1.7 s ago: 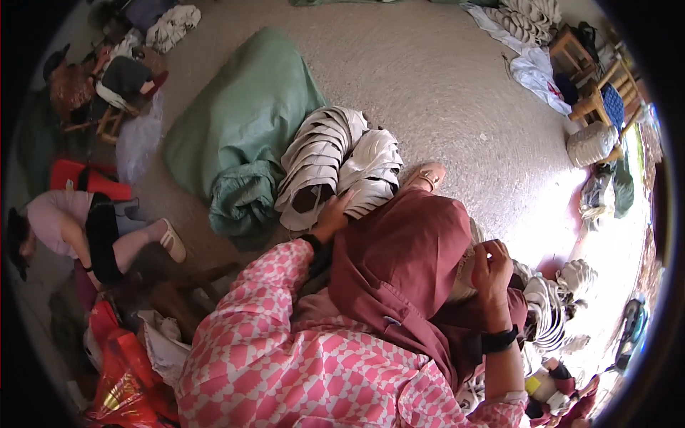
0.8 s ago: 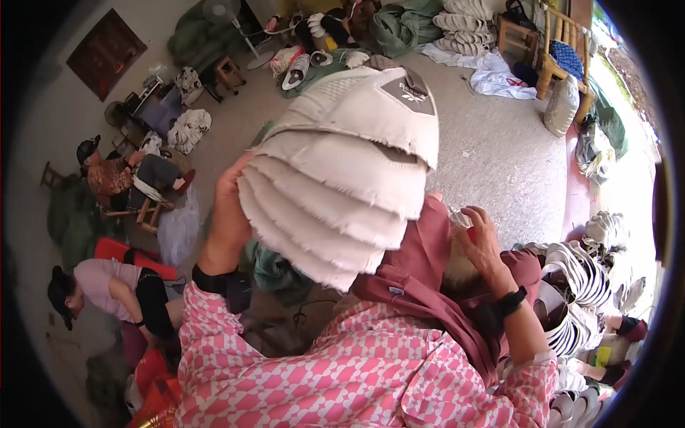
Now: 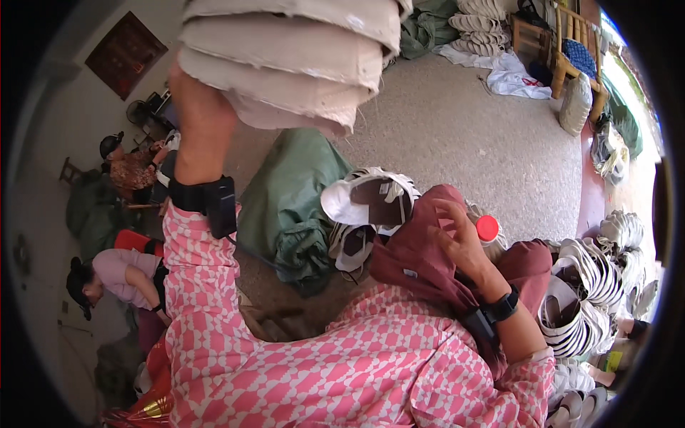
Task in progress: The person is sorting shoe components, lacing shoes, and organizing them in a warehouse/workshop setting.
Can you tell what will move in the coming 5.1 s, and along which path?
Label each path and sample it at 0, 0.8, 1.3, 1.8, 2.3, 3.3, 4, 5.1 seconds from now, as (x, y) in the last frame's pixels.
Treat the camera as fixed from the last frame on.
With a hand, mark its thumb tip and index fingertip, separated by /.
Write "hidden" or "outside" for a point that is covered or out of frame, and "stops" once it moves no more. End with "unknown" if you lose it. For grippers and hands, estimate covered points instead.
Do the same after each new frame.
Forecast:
stack of beige shoe uppers: (289, 59) (223, 71) (341, 175) (366, 193) (449, 235) (421, 210) (498, 233) (517, 253)
single beige shoe upper: (369, 201) (489, 248) (574, 225) (586, 236) (545, 175) hidden hidden hidden
left hand: (190, 42)/(208, 21) (156, 109)/(186, 65) (347, 159)/(368, 137) (355, 185)/(374, 175) (399, 200)/(417, 197) (387, 187)/(405, 182) (487, 325)/(516, 300) (486, 204)/(492, 196)
right hand: (431, 232)/(435, 202) (522, 210)/(517, 204) (601, 249)/(602, 241) (616, 258)/(616, 247) (551, 220)/(561, 189) (511, 229)/(510, 207) (558, 206)/(536, 192) (587, 268)/(581, 241)

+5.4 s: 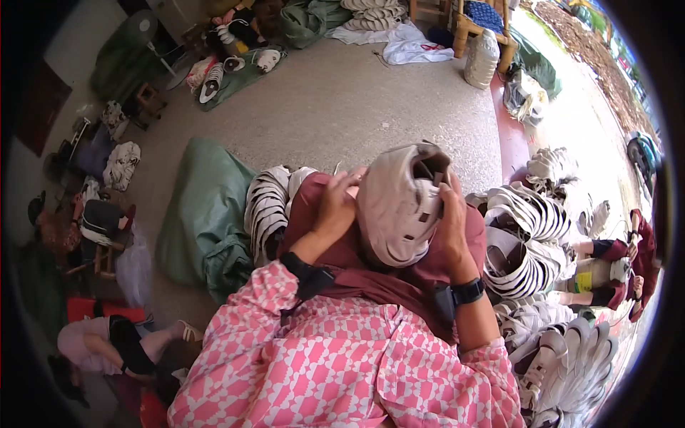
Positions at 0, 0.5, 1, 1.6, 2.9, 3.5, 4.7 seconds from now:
stack of beige shoe uppers: (401, 205) (393, 199) (389, 214) (388, 211) (393, 209) (399, 224) (387, 208)
left hand: (358, 192)/(360, 182) (398, 151)/(402, 129) (392, 171)/(392, 149) (389, 153)/(389, 141) (381, 154)/(386, 140) (383, 167)/(394, 157) (394, 185)/(387, 151)
right hand: (445, 186)/(440, 169) (416, 164)/(428, 151) (419, 177)/(411, 162) (399, 220)/(389, 196) (407, 148)/(394, 134) (404, 155)/(393, 158) (447, 304)/(449, 305)

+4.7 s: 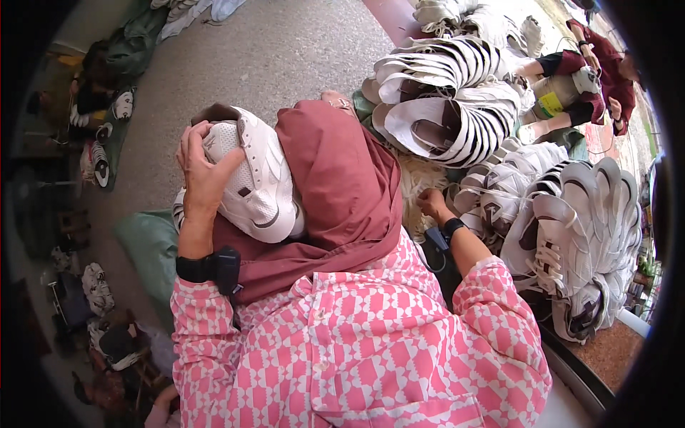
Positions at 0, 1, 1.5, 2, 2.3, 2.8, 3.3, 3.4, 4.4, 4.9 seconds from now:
stack of beige shoe uppers: (252, 177) (250, 175) (247, 176) (247, 175) (250, 174) (234, 173) stops
bundle of cream shoelaces: (420, 184) (420, 184) (412, 192) (420, 186) (412, 194) (332, 217) (244, 186) (250, 183) (362, 172) (353, 178)
left hand: (238, 152)/(210, 125) (238, 155)/(208, 125) (232, 157)/(204, 127) (236, 159)/(208, 129) (243, 159)/(213, 125) (307, 210)/(321, 143) (162, 217)/(158, 164) (149, 203)/(151, 159) (278, 168)/(275, 147) (292, 192)/(289, 194)
right hand: (415, 201)/(417, 199) (440, 175)/(442, 174) (408, 181)/(413, 175) (398, 182)/(402, 186) (416, 180)/(417, 187) (319, 199)/(299, 209) (343, 208)/(319, 153) (348, 201)/(329, 162) (426, 185)/(412, 170) (407, 205)/(388, 169)

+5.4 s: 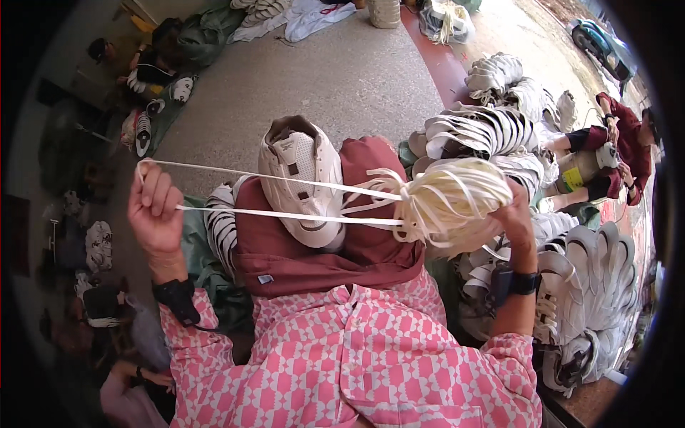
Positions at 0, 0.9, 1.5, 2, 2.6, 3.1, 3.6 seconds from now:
single white shoelace: (257, 198) (299, 222) (289, 237) (334, 231) (282, 214) (311, 238) (325, 237)
left hand: (137, 174)/(142, 175) (245, 210)/(248, 197) (301, 242)/(300, 238) (266, 267)/(270, 265) (132, 261)/(139, 269) (142, 222)/(151, 219) (295, 156)/(286, 134)
right hand: (482, 205)/(482, 179) (442, 186)/(431, 164) outside (453, 174)/(459, 204) (559, 140)/(551, 130) (542, 112)/(541, 102) (301, 132)/(306, 131)

